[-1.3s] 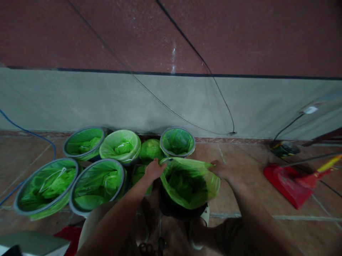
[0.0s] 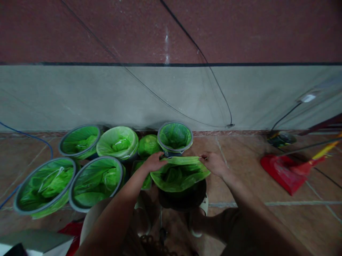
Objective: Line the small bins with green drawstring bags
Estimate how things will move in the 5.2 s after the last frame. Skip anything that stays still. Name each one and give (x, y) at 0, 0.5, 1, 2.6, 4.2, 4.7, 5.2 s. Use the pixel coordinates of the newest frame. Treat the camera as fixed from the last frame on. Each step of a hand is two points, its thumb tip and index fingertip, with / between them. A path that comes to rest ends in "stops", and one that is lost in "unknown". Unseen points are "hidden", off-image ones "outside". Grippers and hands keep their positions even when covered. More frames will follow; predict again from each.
green drawstring bag: (181, 174) (182, 174) (181, 173) (177, 179) (175, 178) (178, 181) (178, 181)
left hand: (166, 162)/(165, 156) (171, 159)/(170, 161) (169, 156)/(170, 159) (184, 158)/(186, 163) (180, 157)/(180, 161) (184, 172)/(188, 175) (184, 163)/(187, 164)
right hand: (201, 160)/(198, 159) (198, 182)/(194, 181) unknown

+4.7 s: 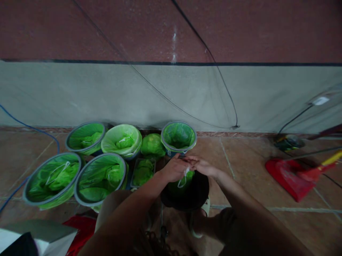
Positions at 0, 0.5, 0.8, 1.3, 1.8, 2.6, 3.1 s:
left hand: (188, 172)/(192, 175) (188, 163)/(190, 164) (186, 159)/(184, 161) (181, 159)/(180, 163) (185, 163)/(182, 166) (186, 160)/(185, 159) (185, 163)/(187, 161)
right hand: (187, 166)/(183, 161) (188, 167)/(186, 164) (187, 161)/(187, 162) (208, 153)/(207, 154) (184, 157)/(184, 163) (187, 156)/(186, 161) (186, 155)/(185, 160)

